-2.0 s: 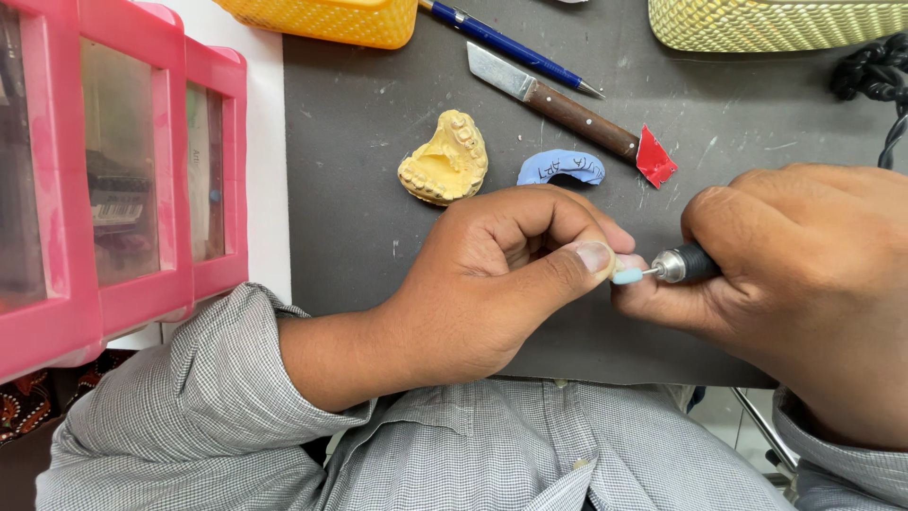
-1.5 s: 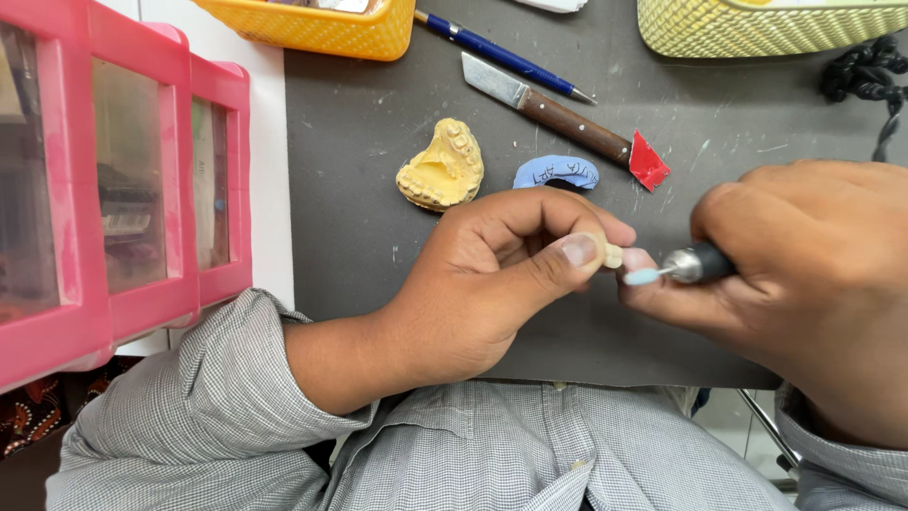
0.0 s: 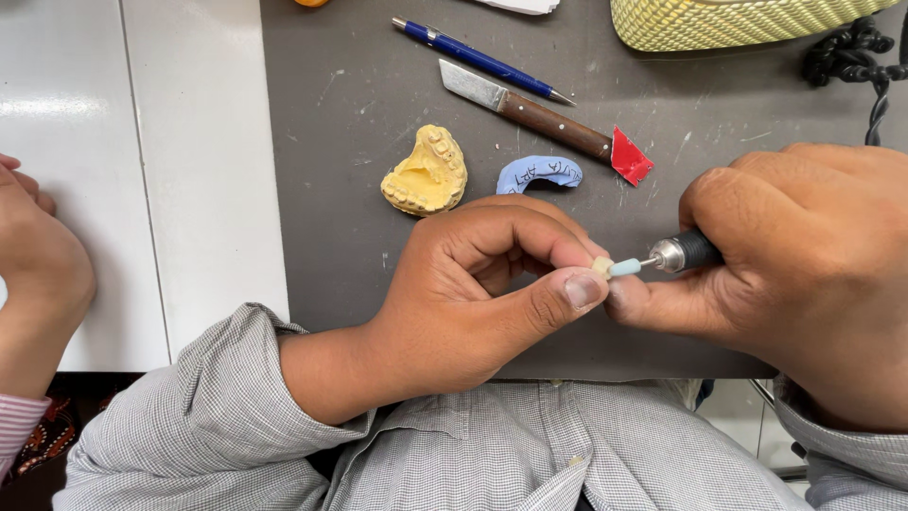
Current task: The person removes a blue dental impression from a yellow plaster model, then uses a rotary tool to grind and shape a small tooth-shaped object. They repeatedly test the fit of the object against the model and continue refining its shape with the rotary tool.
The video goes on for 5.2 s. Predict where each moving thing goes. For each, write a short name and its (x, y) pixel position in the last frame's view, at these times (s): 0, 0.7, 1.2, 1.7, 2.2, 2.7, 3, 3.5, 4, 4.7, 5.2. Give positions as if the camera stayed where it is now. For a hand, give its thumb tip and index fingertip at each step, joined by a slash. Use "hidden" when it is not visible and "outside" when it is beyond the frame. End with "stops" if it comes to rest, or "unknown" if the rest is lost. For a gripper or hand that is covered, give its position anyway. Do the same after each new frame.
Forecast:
left hand: (581, 288)/(577, 286) (578, 288)/(575, 288) (578, 288)/(575, 288) (577, 287)/(573, 285) (581, 280)/(586, 280) stops

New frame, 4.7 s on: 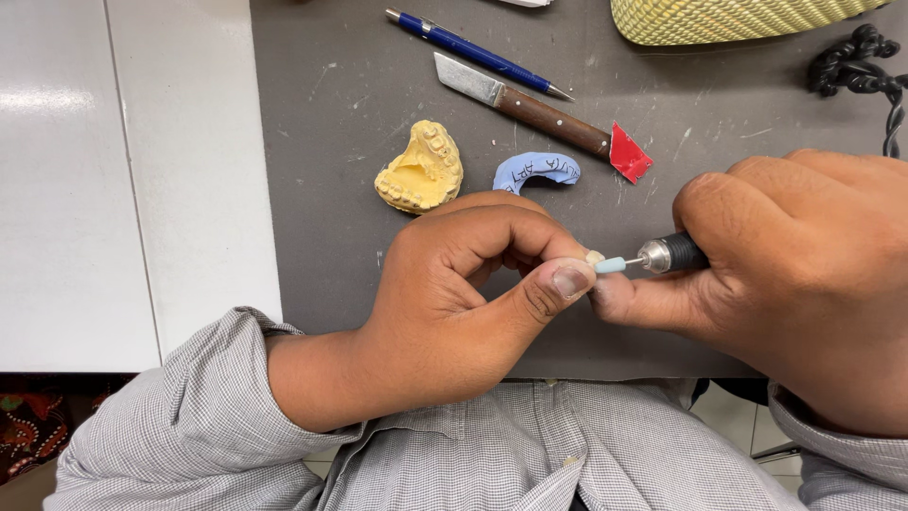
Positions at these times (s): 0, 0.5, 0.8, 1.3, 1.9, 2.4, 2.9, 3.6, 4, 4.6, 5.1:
black rotary handpiece with blue tip: (684, 253) (687, 241) (700, 246) (691, 252) (700, 243) (691, 253) (688, 253) (701, 252) (729, 280) (791, 200) (739, 196)
small ivory tooth crown: (594, 260) (594, 261) (595, 257) (599, 259) (593, 260) (594, 264) (595, 262) (598, 258) (583, 259) (586, 264) (567, 204)
left hand: (582, 272)/(574, 280) (585, 275)/(577, 278) (580, 272)/(572, 275) (585, 280)/(576, 280) (574, 280)/(574, 270) (585, 278)/(577, 270) (577, 280)/(574, 272) (577, 276)/(576, 268) (557, 258)/(584, 272) (556, 269)/(552, 272) (538, 214)/(554, 207)
right hand: (603, 294)/(724, 246) (601, 284)/(728, 245) (610, 272)/(718, 234) (606, 287)/(717, 247) (606, 279)/(717, 238) (612, 280)/(721, 251) (608, 276)/(721, 250) (603, 270)/(735, 252) (621, 287)/(705, 253) (745, 200)/(816, 153) (688, 194)/(694, 128)

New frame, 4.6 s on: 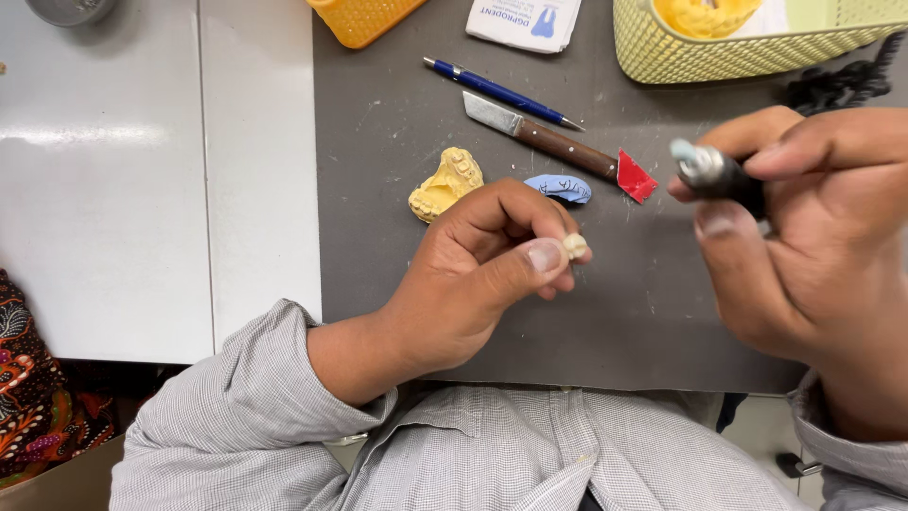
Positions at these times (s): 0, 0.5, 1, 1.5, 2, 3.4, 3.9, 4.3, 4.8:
black rotary handpiece with blue tip: (731, 182) (695, 179) (698, 162) (715, 223) stops
small ivory tooth crown: (575, 246) (559, 199) (578, 221) (589, 233) (581, 268) (615, 230) (555, 241) (547, 238) hidden
yellow plaster dental model: (445, 185) (445, 185) (445, 185) (445, 185) (445, 185) (516, 209) (537, 267) (532, 271) (557, 341)
left hand: (549, 248)/(548, 255) (535, 206)/(549, 203) (543, 230)/(554, 229) (559, 233)/(577, 239) (566, 260)/(581, 277) (525, 256)/(519, 153) (555, 303)/(552, 206) (562, 288)/(544, 215) (599, 355)/(569, 339)
right hand: (711, 196)/(760, 151) (669, 197)/(671, 142) (701, 193)/(715, 135) (580, 265)/(601, 221) (584, 279)/(602, 285) (608, 246)/(638, 216) (567, 258)/(580, 233) (556, 255)/(576, 238) (575, 341)/(614, 338)

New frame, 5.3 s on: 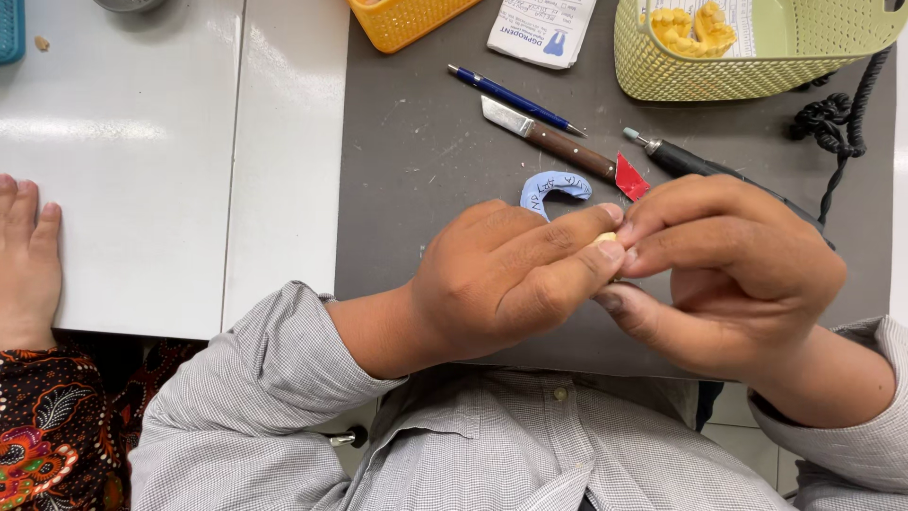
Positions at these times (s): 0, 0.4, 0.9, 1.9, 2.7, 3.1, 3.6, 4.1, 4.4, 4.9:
yellow plaster dental model: (606, 240) (581, 271) (580, 250) (393, 14) (605, 222) (626, 234) (623, 246) (625, 247) (628, 247) (633, 248)
red and blue articulating paper: (630, 179) (630, 179) (630, 179) (630, 179) (658, 219) (671, 239) (680, 242) (670, 242) (668, 251) (669, 256)
left hand: (588, 274)/(610, 246) (590, 259)/(597, 232) (603, 258)/(606, 181) (305, 4)/outside (588, 220)/(603, 136) (608, 261)/(622, 203) (604, 272)/(620, 220) (606, 267)/(607, 226) stops
right hand: (612, 292)/(636, 256) (599, 269)/(617, 239) (594, 211)/(616, 190) (693, 165)/(704, 153) (685, 195)/(699, 190) (672, 231)/(691, 230) (676, 218)/(695, 229) (670, 232)/(690, 242) (666, 247)/(691, 253) (658, 258)/(684, 266)

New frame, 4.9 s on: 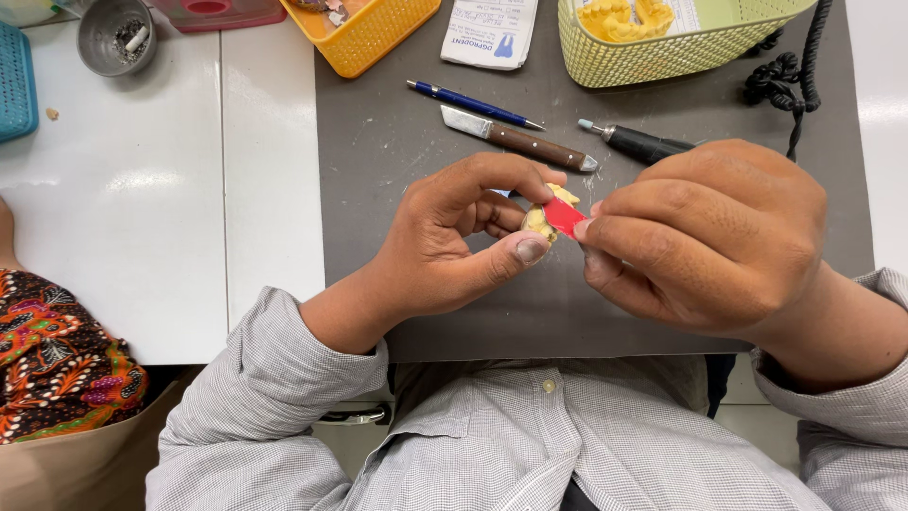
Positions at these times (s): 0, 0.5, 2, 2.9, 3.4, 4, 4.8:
yellow plaster dental model: (543, 217) (507, 194) (504, 176) (535, 232) (542, 231) (526, 198) (497, 223)
blue dental arch model: (515, 189) (515, 189) (563, 199) (574, 230) (575, 241) (556, 215) (503, 264)
red and blue articulating paper: (563, 217) (521, 161) (539, 214) (566, 278) (562, 301) (547, 235) (453, 267)
left hand: (540, 245)/(540, 200) (479, 192)/(478, 153) (537, 240)/(512, 217) (546, 299)/(506, 268) (547, 304)/(530, 270) (545, 303)/(513, 193) (506, 287)/(467, 200)
right hand: (582, 226)/(600, 228) (579, 218)/(597, 186) (567, 272)/(605, 141) (580, 299)/(595, 173) (566, 318)/(605, 196) (559, 278)/(591, 164) (548, 266)/(576, 252)

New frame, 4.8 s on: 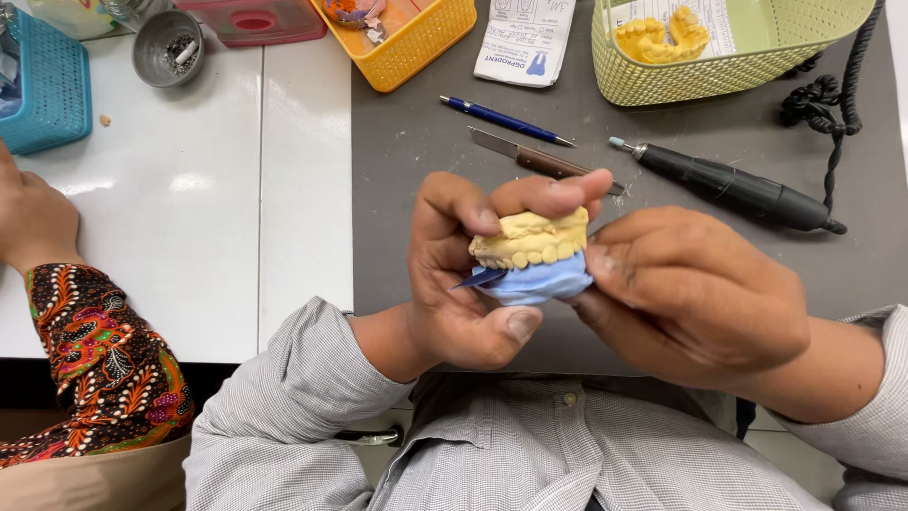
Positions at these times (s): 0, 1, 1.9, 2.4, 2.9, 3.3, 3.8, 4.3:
yellow plaster dental model: (529, 238) (542, 258) (508, 201) (524, 173) (545, 156) (545, 160) (543, 161) (531, 155)
blue dental arch model: (536, 281) (528, 298) (519, 235) (542, 196) (569, 184) (567, 187) (570, 187) (579, 169)
red and blue articulating paper: (481, 278) (477, 261) (515, 242) (543, 206) (575, 166) (575, 177) (576, 177) (576, 142)
left hand: (535, 302)/(500, 214) (506, 345)/(528, 250) (557, 212)/(522, 139) (534, 172)/(521, 108) (553, 211)/(531, 129) (536, 225)/(523, 136) (534, 228)/(518, 141) (554, 207)/(527, 140)
right hand: (575, 281)/(607, 270) (570, 354)/(616, 261) (550, 293)/(574, 189) (537, 231)/(561, 167) (594, 189)/(572, 179) (632, 159)/(566, 212) (626, 159)/(563, 211) (596, 168)/(570, 164)

